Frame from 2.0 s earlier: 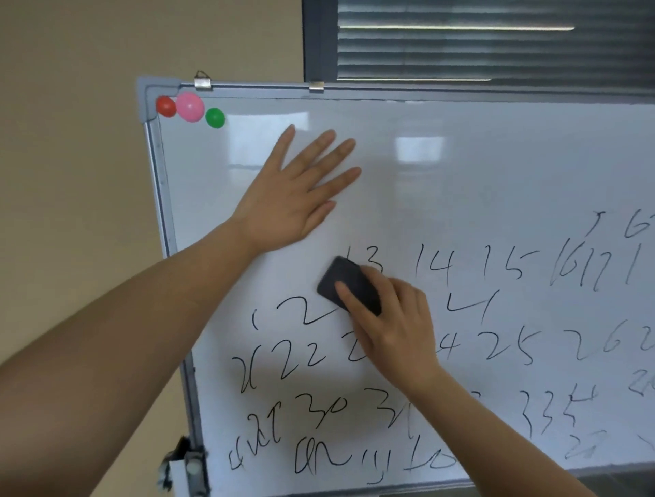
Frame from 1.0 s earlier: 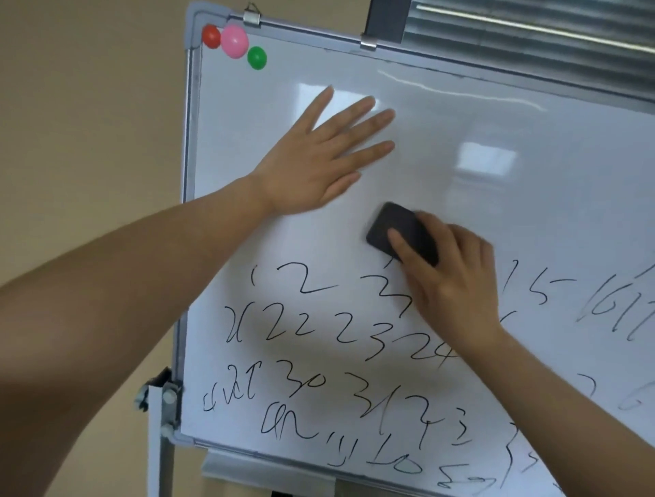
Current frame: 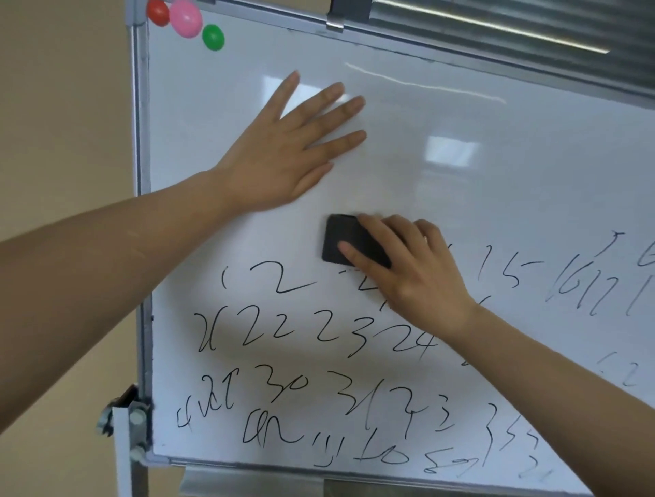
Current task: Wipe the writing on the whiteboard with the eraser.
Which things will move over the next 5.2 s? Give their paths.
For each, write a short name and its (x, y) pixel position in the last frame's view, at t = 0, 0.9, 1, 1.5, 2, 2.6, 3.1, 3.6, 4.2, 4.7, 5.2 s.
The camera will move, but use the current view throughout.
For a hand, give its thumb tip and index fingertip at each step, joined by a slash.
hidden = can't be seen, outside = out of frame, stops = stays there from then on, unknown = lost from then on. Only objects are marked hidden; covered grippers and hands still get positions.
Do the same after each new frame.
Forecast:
black whiteboard eraser: (356, 241) (423, 263) (455, 243) (471, 253) (584, 246) (518, 239) (535, 248) (564, 243) outside outside (611, 252)
left hand: (329, 150)/(358, 118) (431, 166)/(468, 145) (429, 164)/(464, 143) (436, 166)/(463, 146) (490, 178)/(519, 153) (489, 185)/(518, 159) (488, 187)/(517, 160) (488, 186)/(518, 161) (507, 190)/(535, 167) (590, 202)/(611, 174) (594, 197)/(616, 166)
right hand: (392, 245)/(353, 227) (437, 282)/(421, 251) (459, 259)/(454, 229) (471, 268)/(469, 241) (565, 259)/(604, 221) (522, 249)/(520, 226) (538, 262)/(540, 237) (557, 261)/(566, 229) (645, 263)/outside (649, 277)/outside (625, 262)/(619, 239)

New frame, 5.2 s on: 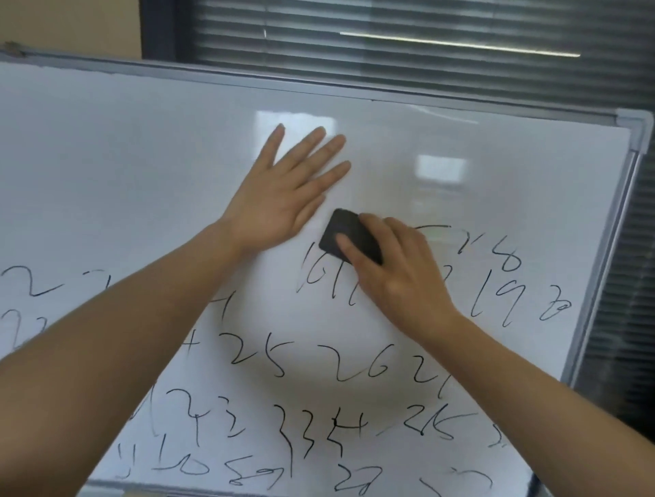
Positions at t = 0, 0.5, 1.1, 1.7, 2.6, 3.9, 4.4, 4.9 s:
black whiteboard eraser: (351, 239) (351, 217) (423, 223) (398, 256) (440, 251) (475, 261) (538, 270) (530, 289)
left hand: (320, 185)/(342, 154) (316, 186)/(339, 154) (318, 185)/(338, 155) (316, 186)/(338, 155) (315, 185)/(338, 152) (414, 192)/(436, 160) stops
right hand: (371, 248)/(352, 224) (371, 233)/(355, 205) (428, 244)/(425, 209) (408, 276)/(398, 246) (444, 272)/(439, 238) (467, 282)/(475, 247) (519, 281)/(539, 248) (506, 296)/(526, 265)

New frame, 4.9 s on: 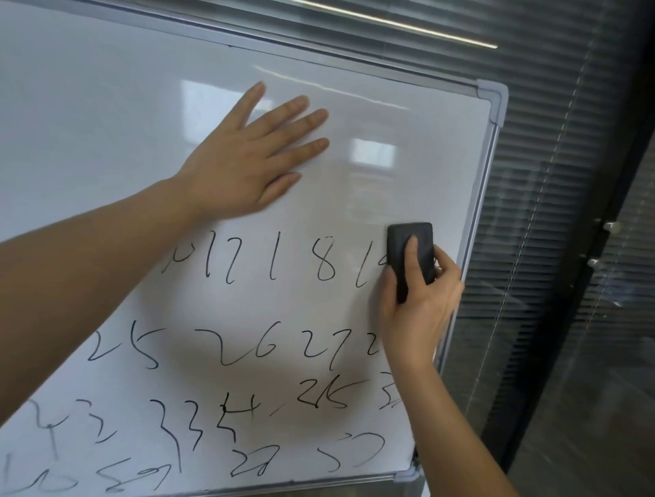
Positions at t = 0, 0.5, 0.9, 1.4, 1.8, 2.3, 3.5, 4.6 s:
black whiteboard eraser: (410, 259) (412, 261) (302, 251) (168, 255) (184, 219) (182, 248) (220, 290) (247, 294)
left hand: (297, 161)/(317, 127) (289, 158)/(309, 130) (168, 156)/(203, 130) (89, 168)/(118, 129) (90, 169)/(118, 131) (90, 166)/(118, 130) (187, 184)/(213, 153) (226, 166)/(255, 136)
right hand: (390, 268)/(408, 236) (413, 259)/(424, 234) (315, 236)/(297, 223) (156, 259)/(185, 187) (189, 241)/(179, 189) (209, 267)/(174, 228) (241, 294)/(214, 271) (268, 306)/(241, 277)

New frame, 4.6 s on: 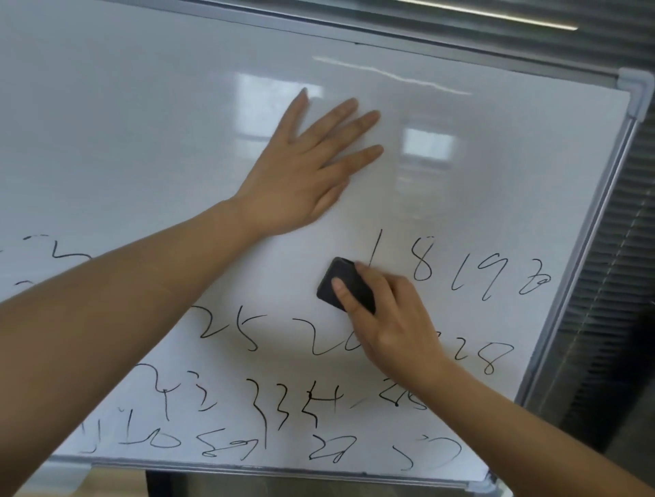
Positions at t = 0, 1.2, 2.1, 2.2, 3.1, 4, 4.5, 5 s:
black whiteboard eraser: (346, 287) (381, 305) (432, 264) (423, 290) (504, 259) (510, 242) (516, 254) (490, 301)
left hand: (341, 163)/(371, 134) (367, 164)/(398, 136) (415, 188)/(441, 158) (416, 189)/(444, 158) (414, 191)/(444, 158) stops
right hand: (363, 300)/(344, 270) (397, 312)/(375, 289) (446, 273)/(432, 247) (438, 297)/(421, 274) (497, 273)/(509, 243) (519, 253)/(508, 227) (526, 263)/(515, 238) (489, 305)/(481, 281)

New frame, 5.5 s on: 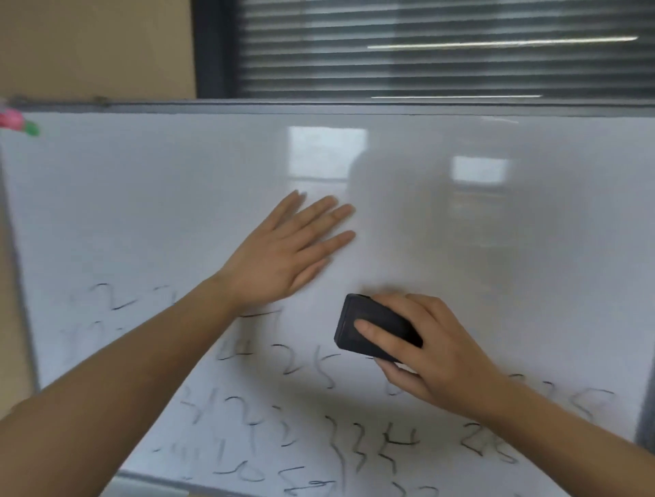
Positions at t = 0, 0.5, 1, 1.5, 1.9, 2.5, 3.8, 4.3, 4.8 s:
black whiteboard eraser: (377, 329) (180, 327) (103, 306) (80, 275) (75, 316) (104, 283) (168, 297) (183, 311) (200, 337)
left hand: (325, 249)/(346, 223) (144, 266)/(171, 239) (49, 250)/(58, 217) (55, 259)/(63, 228) (59, 262)/(60, 230) (59, 261)/(62, 230) (63, 262)/(62, 231) (144, 252)/(154, 217) (147, 250)/(155, 216)
right hand: (373, 340)/(362, 311) (182, 343)/(164, 309) (107, 315)/(91, 286) (91, 278)/(72, 260) (93, 319)/(60, 305) (116, 294)/(86, 270) (172, 304)/(158, 279) (185, 321)/(173, 295) (209, 345)/(188, 320)

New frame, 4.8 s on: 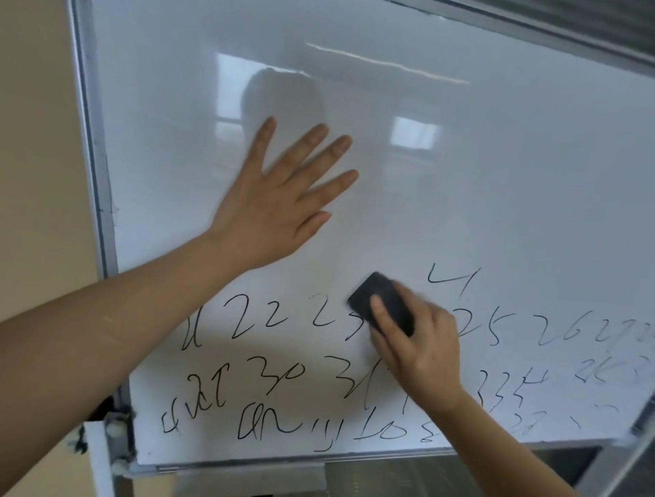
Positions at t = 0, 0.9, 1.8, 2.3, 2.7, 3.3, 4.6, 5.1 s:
black whiteboard eraser: (382, 305) (434, 297) (476, 296) (499, 289) (389, 336) (199, 340) (200, 319) (222, 303)
left hand: (327, 201)/(349, 157) (436, 214)/(461, 181) (428, 221)/(447, 188) (279, 222)/(306, 189) (198, 227)/(227, 192) stops
right hand: (378, 313)/(378, 288) (436, 299)/(429, 285) (480, 302)/(479, 284) (480, 294)/(501, 264) (390, 332)/(417, 302) (201, 350)/(189, 319) (213, 318)/(187, 301) (233, 304)/(213, 282)

